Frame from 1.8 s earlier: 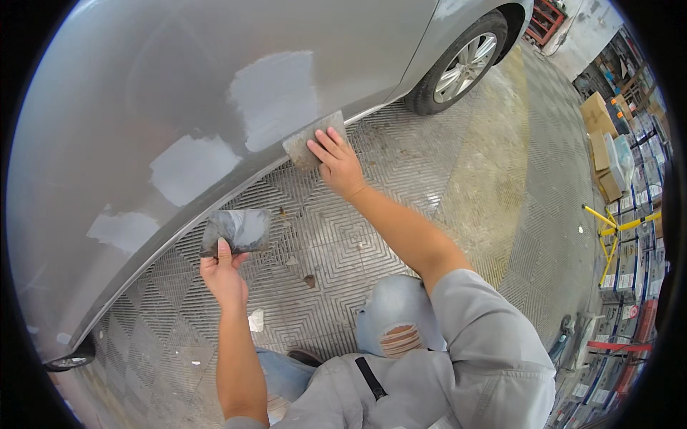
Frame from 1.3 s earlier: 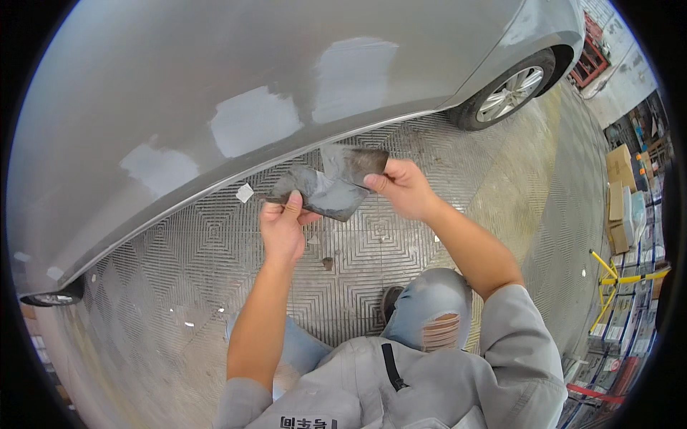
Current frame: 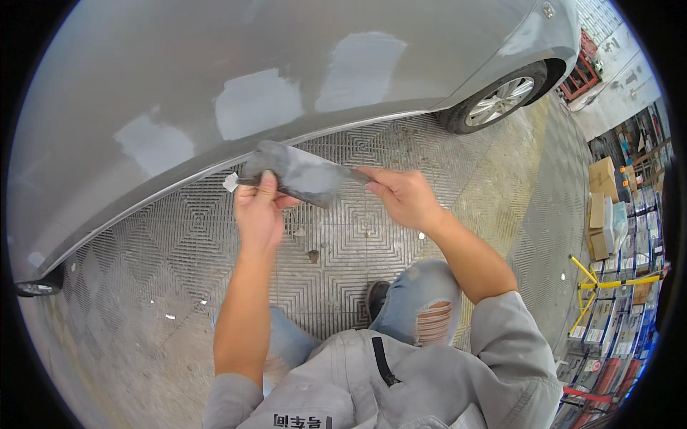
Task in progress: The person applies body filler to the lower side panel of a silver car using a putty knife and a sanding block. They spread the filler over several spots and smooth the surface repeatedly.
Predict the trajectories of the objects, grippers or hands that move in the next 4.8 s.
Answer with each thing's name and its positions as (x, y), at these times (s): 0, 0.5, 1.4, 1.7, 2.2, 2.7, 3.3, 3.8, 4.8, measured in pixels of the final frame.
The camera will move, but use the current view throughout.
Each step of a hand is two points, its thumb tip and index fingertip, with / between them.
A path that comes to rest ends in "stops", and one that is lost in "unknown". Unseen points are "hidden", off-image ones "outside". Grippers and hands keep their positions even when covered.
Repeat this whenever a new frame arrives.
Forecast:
dark metal scraper with gray filler: (290, 179) (252, 180) (249, 190) (252, 190) (308, 178) (260, 167) (249, 178) (296, 180) (248, 182)
rectangular metal putty spreader: (341, 169) (453, 79) (374, 87) (365, 112) (379, 135) (410, 66) (338, 103) (363, 133) (363, 67)
left hand: (268, 172)/(274, 162) (225, 184)/(233, 173) (222, 194)/(229, 181) (226, 194)/(233, 182) (287, 178)/(291, 168) (232, 172)/(239, 161) (219, 184)/(228, 173) (273, 179)/(277, 169) (221, 188)/(227, 175)
right hand: (373, 185)/(367, 180) (445, 88)/(448, 73) (388, 99)/(378, 82) (378, 125)/(367, 110) (384, 145)/(377, 136) (421, 87)/(408, 64) (345, 119)/(325, 101) (366, 143)/(357, 131) (375, 86)/(354, 63)

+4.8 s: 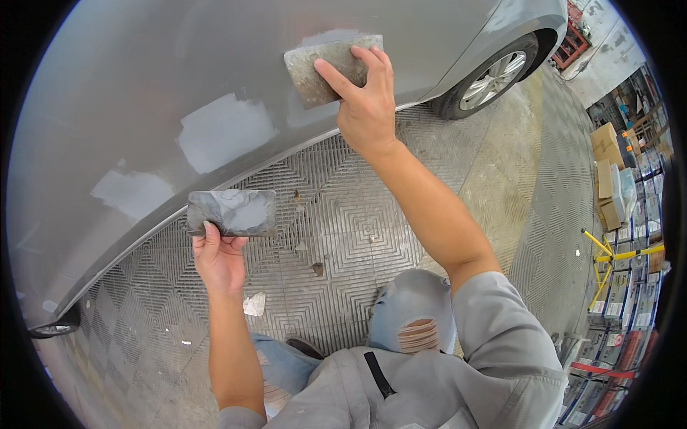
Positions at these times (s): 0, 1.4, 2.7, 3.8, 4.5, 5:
dark metal scraper with gray filler: (232, 212) (288, 198) (314, 209) (289, 215) (365, 214) (393, 205)
rectangular metal putty spreader: (333, 70) (344, 184) (361, 172) (381, 152) (418, 185) (493, 152)
left hand: (206, 224)/(210, 209) (262, 197)/(265, 185) (288, 209)/(292, 199) (268, 215)/(269, 205) (339, 203)/(344, 196) (366, 203)/(370, 190)
right hand: (350, 89)/(320, 68) (362, 193)/(354, 187) (373, 185)/(386, 192) (392, 147)/(391, 147) (433, 197)/(436, 205) (510, 164)/(507, 151)

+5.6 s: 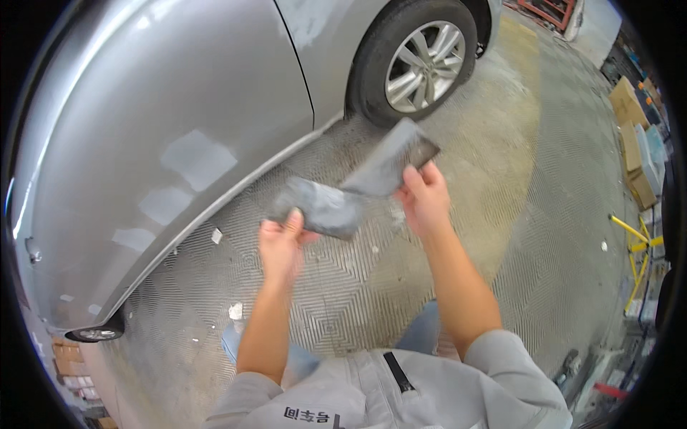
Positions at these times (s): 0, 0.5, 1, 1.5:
dark metal scraper with gray filler: (317, 208) (389, 205) (355, 173) (449, 132)
rectangular metal putty spreader: (392, 160) (421, 185) (428, 187) (449, 196)
left hand: (290, 207)/(294, 197) (369, 203)/(370, 196) (341, 175)/(340, 170) (432, 125)/(428, 120)
right hand: (404, 174)/(400, 161) (429, 182)/(425, 179) (434, 184)/(429, 182) (463, 173)/(456, 174)

